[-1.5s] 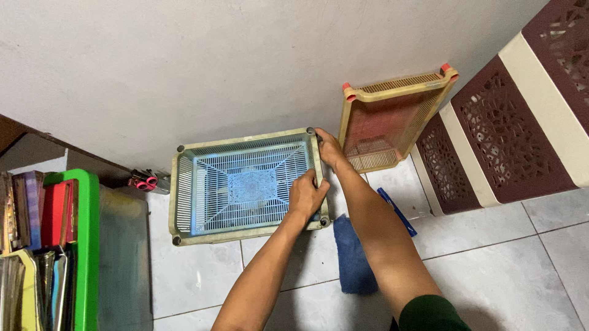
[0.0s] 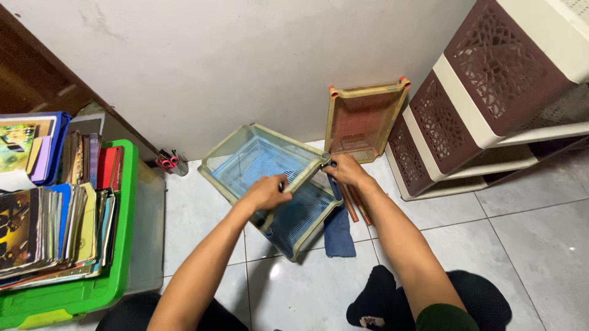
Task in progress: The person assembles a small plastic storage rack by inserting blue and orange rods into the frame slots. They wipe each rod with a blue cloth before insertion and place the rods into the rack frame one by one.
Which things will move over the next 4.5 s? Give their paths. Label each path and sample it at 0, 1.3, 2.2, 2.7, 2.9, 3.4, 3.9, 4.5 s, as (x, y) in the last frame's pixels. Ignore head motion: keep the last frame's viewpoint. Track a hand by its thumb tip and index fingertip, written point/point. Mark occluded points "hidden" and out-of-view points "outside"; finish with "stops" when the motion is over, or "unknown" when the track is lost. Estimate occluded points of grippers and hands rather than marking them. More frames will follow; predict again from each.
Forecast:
left hand: (290, 197)/(284, 189) (288, 147)/(290, 139) (252, 142)/(245, 128) (218, 169)/(227, 168) (220, 169)/(228, 167) (220, 170)/(228, 169) (222, 170)/(230, 169) (217, 168)/(227, 169)
right hand: (324, 170)/(325, 165) (307, 169)/(308, 161) (310, 160)/(317, 143) (311, 154)/(316, 139) (291, 141)/(295, 127) (233, 154)/(224, 149) (235, 155)/(225, 153) (247, 163)/(247, 161)

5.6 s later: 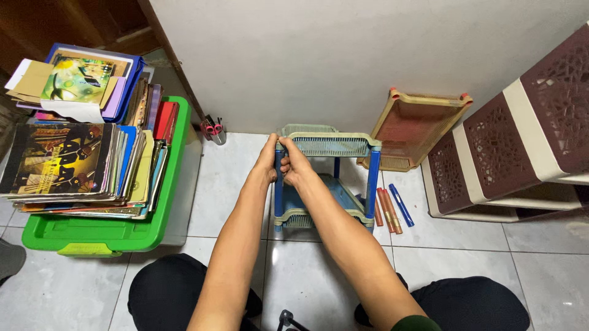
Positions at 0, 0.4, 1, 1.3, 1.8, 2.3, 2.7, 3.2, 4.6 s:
blue and beige plastic rack: (325, 179) (317, 177) (318, 180) (316, 181) (317, 178) (319, 178) (325, 183) (327, 184) (310, 180)
left hand: (275, 133)/(285, 146) (266, 132)/(277, 147) (365, 167)/(364, 148) (370, 171)/(366, 155) (331, 154)/(329, 142) (265, 141)/(279, 155) (273, 152)/(275, 159) (272, 144)/(286, 151) (242, 134)/(250, 141)
right hand: (282, 137)/(283, 149) (360, 141)/(357, 145) (377, 134)/(361, 153) (372, 136)/(365, 154) (374, 135)/(366, 154) (308, 147)/(304, 158) (281, 139)/(275, 161) (280, 146)/(272, 159) (392, 151)/(369, 170)

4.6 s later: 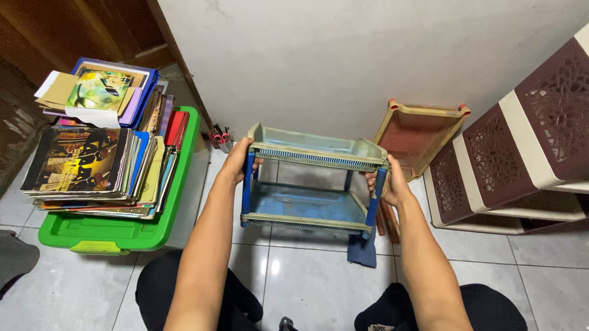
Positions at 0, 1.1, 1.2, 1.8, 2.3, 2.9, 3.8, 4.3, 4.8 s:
blue and beige plastic rack: (313, 182) (317, 180) (319, 180) (315, 178) (326, 183) (324, 183) (332, 187) stops
left hand: (250, 138)/(257, 145) (331, 158)/(317, 140) (328, 162)/(316, 141) (330, 159)/(334, 128) (340, 155)/(353, 133) (344, 154)/(360, 137) (290, 158)/(288, 140) stops
right hand: (392, 156)/(370, 174) (340, 168)/(353, 138) (341, 167)/(354, 138) (354, 157)/(360, 147) (377, 137)/(367, 162) (376, 148)/(363, 165) (306, 150)/(292, 170) (291, 145)/(285, 160) (334, 153)/(330, 157)

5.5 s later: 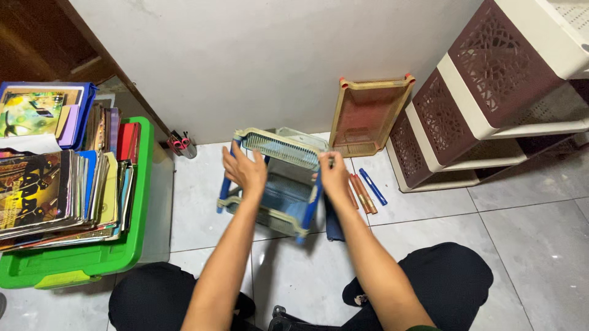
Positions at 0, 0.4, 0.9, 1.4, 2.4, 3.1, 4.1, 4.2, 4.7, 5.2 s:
blue and beige plastic rack: (274, 182) (261, 180) (261, 167) (258, 157) (257, 147) stops
blue cloth: (334, 223) (334, 223) (334, 223) (334, 223) (334, 223) (334, 223) (334, 223) (334, 223) (352, 177) (350, 187)
left hand: (259, 149)/(236, 140) (267, 158)/(231, 150) (214, 163)/(204, 151) (212, 172)/(196, 161) (216, 170)/(197, 154) (231, 167)/(213, 153) (307, 219)/(305, 210) stops
right hand: (320, 156)/(323, 158) (297, 186)/(292, 185) (320, 173)/(326, 174) (310, 165)/(316, 167) (306, 158)/(312, 161) (316, 173)/(316, 176) (330, 201)/(353, 191) (328, 201)/(351, 193) (334, 199)/(346, 192) (335, 202)/(347, 191)

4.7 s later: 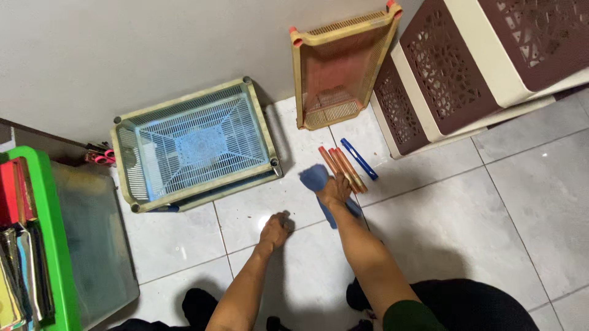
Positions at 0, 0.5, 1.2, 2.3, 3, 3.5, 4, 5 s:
blue cloth: (328, 194) (329, 196) (320, 205) (320, 219) (319, 202) (238, 207) (248, 160) (275, 180)
orange rod: (329, 165) (329, 165) (329, 165) (278, 142) (246, 143) (245, 137) (268, 148) (249, 161)
left hand: (286, 226)/(284, 216) (286, 224)/(286, 216) (305, 209)/(300, 194) (287, 152)/(287, 146) (248, 156)/(254, 143) (248, 172)/(251, 161) (267, 189)/(263, 164) (238, 173)/(246, 166)
right hand: (316, 195)/(329, 184) (318, 198)/(330, 181) (317, 180)/(328, 175) (299, 167)/(296, 160) (311, 197)/(320, 181) (257, 208)/(235, 166) (270, 126)/(278, 76) (292, 140)/(318, 96)

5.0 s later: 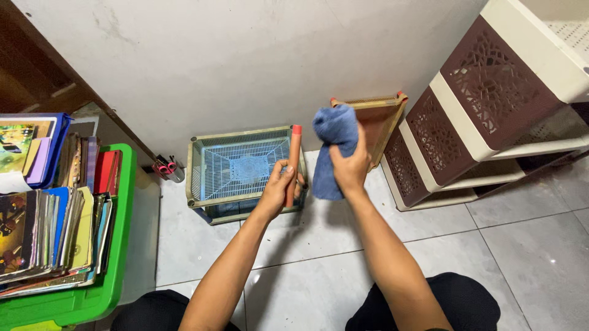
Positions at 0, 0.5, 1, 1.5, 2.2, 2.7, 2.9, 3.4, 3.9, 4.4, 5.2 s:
blue cloth: (333, 147) (326, 142) (308, 171) (309, 203) (291, 227) (328, 202) (339, 202) (339, 232) (362, 224) (368, 228) (353, 223)
orange rod: (294, 166) (307, 172) (293, 172) (256, 164) (245, 170) (272, 166) stops
orange rod: (357, 210) (357, 210) (357, 210) (357, 210) (357, 210) (357, 210) (357, 210) (357, 210) (357, 210) (357, 210) (329, 196)
left hand: (290, 167)/(295, 165) (304, 174)/(309, 185) (285, 168)/(293, 162) (242, 155)/(258, 157) (233, 163)/(246, 160) (274, 169)/(268, 162) (273, 168)/(265, 160) (273, 166)/(267, 160) (339, 196)/(341, 190) (358, 218)/(362, 209) (335, 205)/(331, 206)
right hand: (333, 144)/(353, 119) (325, 140)/(345, 113) (307, 178)/(321, 144) (306, 198)/(319, 171) (289, 226)/(290, 202) (324, 194)/(333, 180) (336, 195)/(349, 183) (333, 224)/(343, 211) (359, 218)/(376, 211) (367, 223)/(385, 219) (350, 217)/(366, 210)

